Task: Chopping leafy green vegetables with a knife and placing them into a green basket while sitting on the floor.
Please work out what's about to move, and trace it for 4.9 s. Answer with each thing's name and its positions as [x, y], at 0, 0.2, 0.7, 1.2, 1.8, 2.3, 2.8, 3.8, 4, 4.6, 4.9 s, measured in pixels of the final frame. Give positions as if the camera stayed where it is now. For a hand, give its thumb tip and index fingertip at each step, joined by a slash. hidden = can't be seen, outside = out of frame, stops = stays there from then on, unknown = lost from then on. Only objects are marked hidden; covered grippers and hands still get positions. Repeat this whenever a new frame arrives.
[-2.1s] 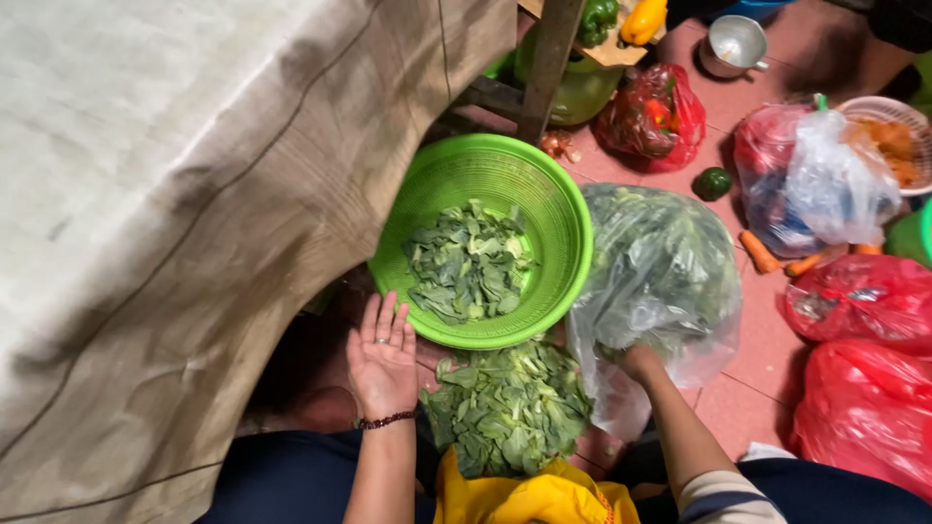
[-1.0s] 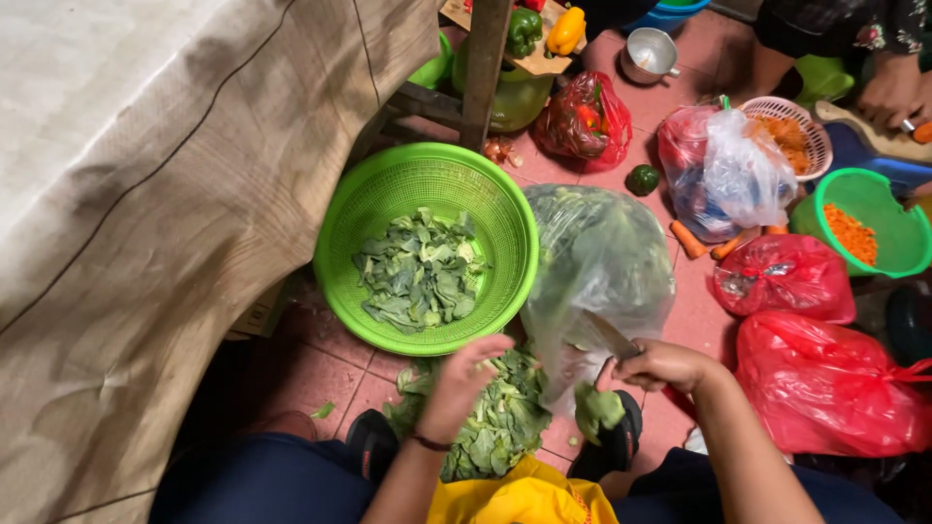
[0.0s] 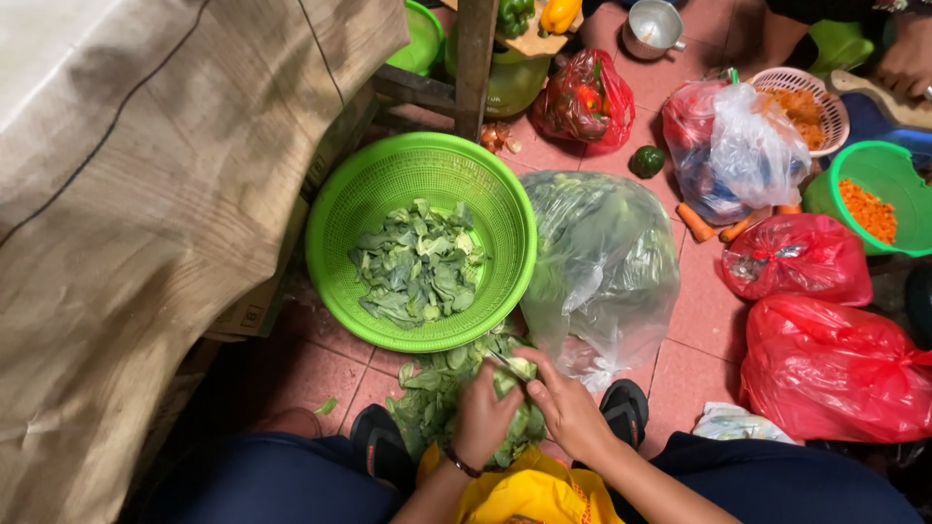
red-handled kitchen knife: [521, 377] [527, 375] [537, 371] [559, 363] [557, 355] [569, 357] [579, 356] [554, 347] [542, 349] [559, 366] [563, 362]
leafy green vegetable sprig: [513, 377] [523, 436] [551, 460] [494, 404] [539, 400] [561, 400] [557, 383] [459, 329] [492, 340] [480, 343] [475, 340]
left hand: [521, 383]/[510, 366] [530, 431]/[520, 412] [567, 458]/[564, 439] [491, 369]/[521, 379] [514, 390]/[522, 370] [497, 377]/[515, 386] [502, 376]/[518, 365] [448, 324]/[472, 315] [471, 334]/[500, 326] [479, 341]/[481, 322] [476, 340]/[473, 320]
right hand: [529, 382]/[520, 351] [526, 411]/[527, 406] [540, 363]/[545, 360] [534, 388]/[519, 345] [533, 374]/[541, 372] [542, 365]/[546, 367] [560, 349]/[550, 359] [523, 359]/[520, 338] [507, 363]/[511, 327] [530, 353]/[531, 347] [530, 357]/[530, 338]

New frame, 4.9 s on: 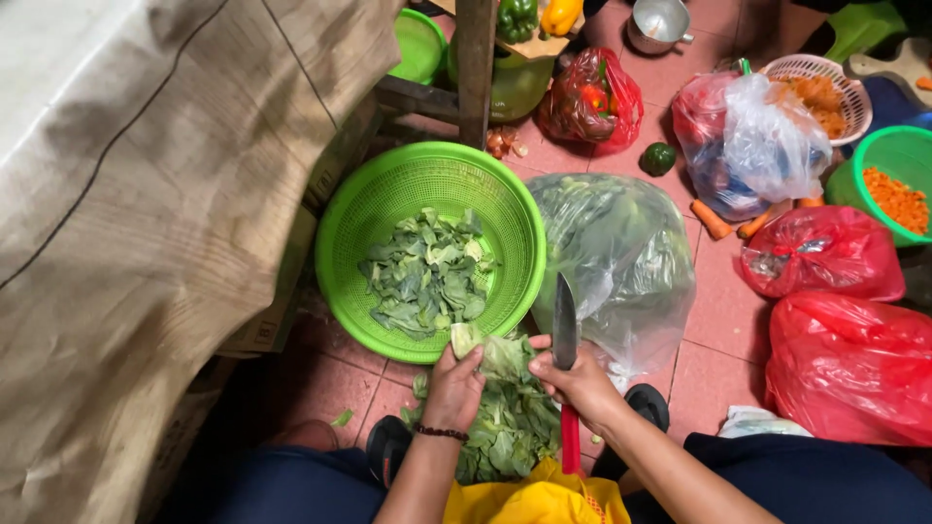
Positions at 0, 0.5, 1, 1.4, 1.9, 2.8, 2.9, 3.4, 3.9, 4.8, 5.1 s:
red-handled kitchen knife: [566, 368] [562, 360] [564, 384] [556, 386] [545, 384] [524, 381] [522, 380] [537, 389] hidden hidden hidden
clear plastic bag of leafy greens: [615, 268] [615, 268] [615, 268] [615, 268] [615, 268] [615, 268] [615, 268] [615, 268] [598, 296] [591, 272] [583, 260]
left hand: [479, 347]/[475, 327] [469, 342]/[466, 322] [472, 389]/[477, 393] [446, 377]/[455, 365] [494, 391]/[492, 384] [513, 399]/[519, 402] [497, 381]/[510, 386] [488, 385]/[499, 375] [475, 337]/[489, 335] [566, 291]/[555, 273] [561, 271]/[546, 244]
right hand: [533, 363]/[533, 345] [534, 353]/[532, 335] [552, 359]/[531, 363] [549, 354]/[525, 381] [552, 378]/[532, 368] [516, 376]/[522, 384] [523, 360]/[516, 384] [512, 405]/[515, 399] [625, 342]/[621, 342] [657, 305]/[657, 273] [667, 313]/[669, 264]

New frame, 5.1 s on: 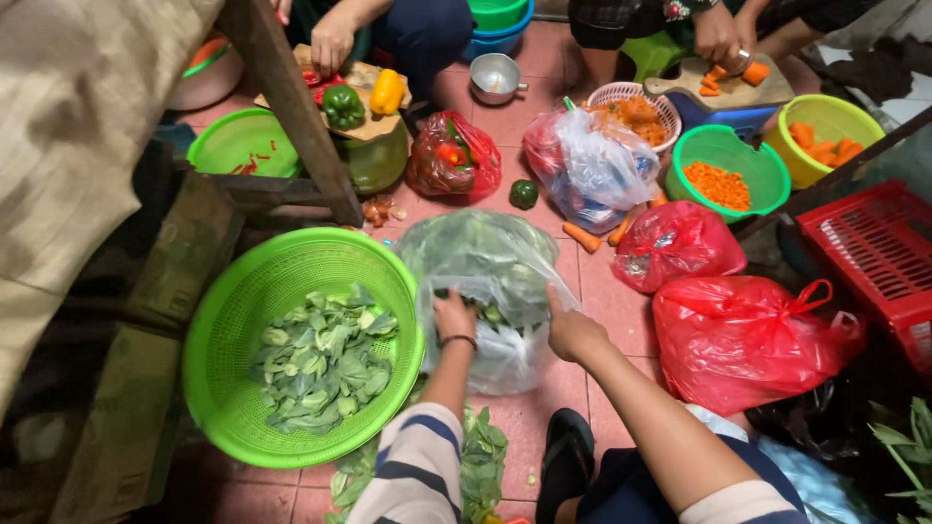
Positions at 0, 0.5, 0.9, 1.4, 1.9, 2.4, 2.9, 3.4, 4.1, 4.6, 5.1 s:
red-handled kitchen knife: hidden hidden [490, 411] [458, 408] [450, 411] [458, 396] [426, 442] [457, 399] [374, 475] [413, 443] [446, 414]
long leafy green vegetable sprig: hidden [454, 371] [430, 409] [418, 420] [410, 425] [334, 495] [371, 507] [362, 498] [383, 464] [405, 477] [328, 514]
left hand: [470, 309]/[450, 287] [468, 412]/[459, 401] [436, 477]/[435, 465] [444, 481]/[435, 472] [350, 452]/[360, 435] [298, 446]/[346, 448] [352, 444]/[394, 436] [366, 461]/[386, 451] [395, 468]/[381, 448] [421, 474]/[419, 476] [293, 462]/[333, 451]
right hand: [564, 329]/[555, 282] [548, 365]/[557, 369] [451, 396]/[457, 405] [436, 407]/[433, 399] [416, 431]/[420, 382] [431, 399]/[426, 386] [384, 476]/[381, 441] [434, 420]/[429, 407] [383, 477]/[368, 439] [416, 410]/[432, 408] [415, 418]/[429, 407]

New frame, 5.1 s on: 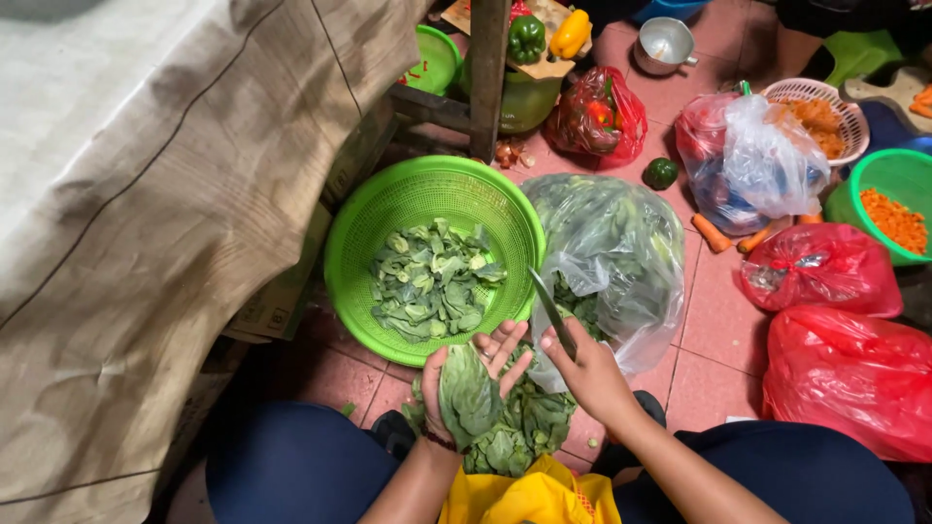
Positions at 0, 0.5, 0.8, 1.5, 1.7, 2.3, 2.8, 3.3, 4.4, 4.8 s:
red-handled kitchen knife: [569, 349] [546, 363] [550, 358] [621, 306] [626, 315] [559, 362] [517, 387] [530, 391] [563, 376] [567, 379]
long leafy green vegetable sprig: [467, 393] [495, 383] [502, 387] hidden hidden hidden hidden hidden hidden hidden
small leafy green vegetable sprout: hidden hidden hidden hidden hidden [522, 392] [512, 386] [530, 412] [520, 383] [525, 387]
left hand: [445, 344]/[481, 345] [458, 337]/[496, 337] [486, 344]/[495, 341] [520, 346]/[522, 338] [500, 352]/[504, 345] [518, 379]/[504, 356] [522, 395]/[515, 398] [534, 412]/[534, 425] [505, 381]/[515, 370] [521, 390]/[529, 368]
right hand: [543, 343]/[551, 340] [514, 372]/[511, 363] [519, 364]/[515, 359] [593, 303]/[585, 302] [596, 312]/[589, 308] [531, 375]/[539, 380] [526, 389]/[517, 373] [534, 373]/[543, 384] [536, 380]/[542, 380] [542, 382]/[542, 383]

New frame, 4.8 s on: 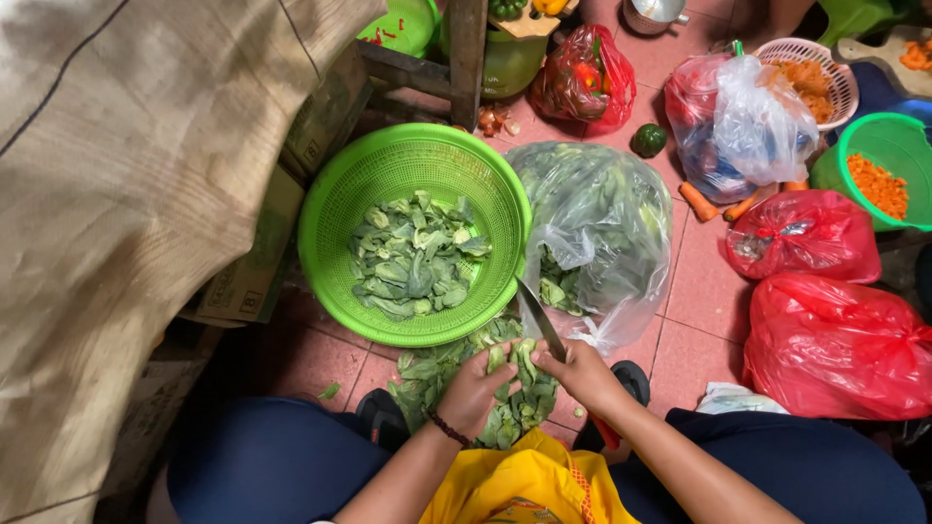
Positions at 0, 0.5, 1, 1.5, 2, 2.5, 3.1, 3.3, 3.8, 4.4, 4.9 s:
red-handled kitchen knife: [559, 354] [562, 356] [558, 362] [560, 298] [598, 326] [597, 344] [581, 377] [581, 357] [523, 378] [523, 386] [547, 361]
small leafy green vegetable sprout: [517, 362] [519, 365] [516, 374] [510, 297] hidden hidden hidden hidden hidden hidden hidden
small pale green vegetable sprout: hidden hidden hidden hidden hidden [565, 325] [521, 353] [524, 367] hidden hidden [464, 323]
left hand: [513, 365]/[521, 343] [518, 374]/[520, 342] [507, 363]/[515, 351] [496, 399]/[483, 372] [476, 368]/[459, 352] [466, 327]/[472, 316] [527, 356]/[524, 348] [529, 363]/[528, 353] [522, 394]/[513, 392] [517, 401]/[515, 405] [478, 334]/[463, 319]
right hand: [534, 357]/[534, 358] [527, 359]/[533, 354] [526, 364]/[522, 362] [529, 302]/[526, 310] [577, 306]/[572, 292] [590, 312]/[590, 324] [560, 354]/[554, 363] [556, 342]/[545, 338] [533, 376]/[526, 387] [528, 372]/[528, 389] [538, 373]/[571, 388]

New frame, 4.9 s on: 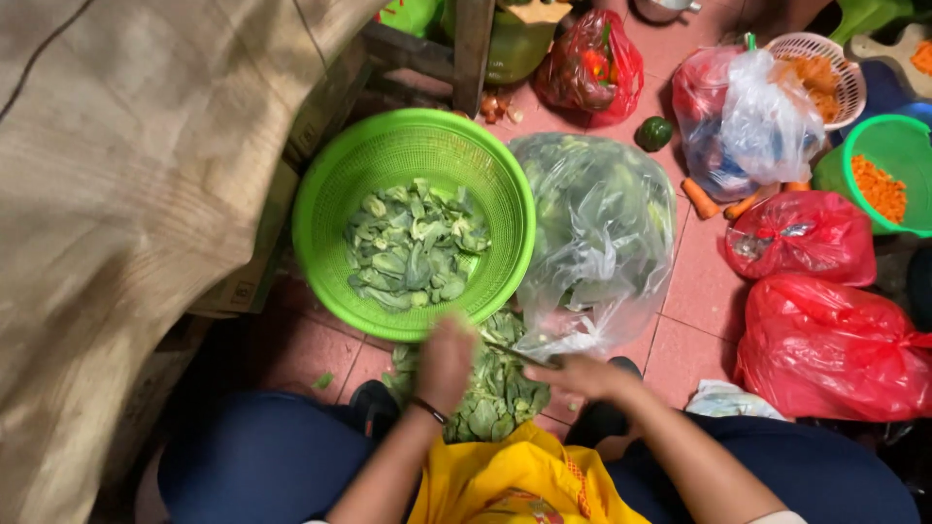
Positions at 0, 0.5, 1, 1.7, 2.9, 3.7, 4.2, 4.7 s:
red-handled kitchen knife: [542, 364] hidden hidden [612, 337] hidden [514, 382] [509, 379] [511, 362]
leafy green vegetable head: hidden hidden hidden [567, 339] [504, 366] [498, 367] [499, 391] [505, 415]
left hand: [475, 336]/[459, 319] [458, 329]/[412, 291] [458, 325]/[423, 292] [522, 388]/[528, 348] [526, 385]/[504, 335] [509, 387]/[494, 369] [512, 406]/[494, 398] [522, 425]/[526, 409]
right hand: [532, 375]/[565, 391] [633, 283]/[651, 264] [602, 263]/[635, 251] [584, 326]/[598, 339] [538, 355]/[527, 347] [521, 384]/[511, 344] [502, 377]/[511, 369] [515, 361]/[507, 362]

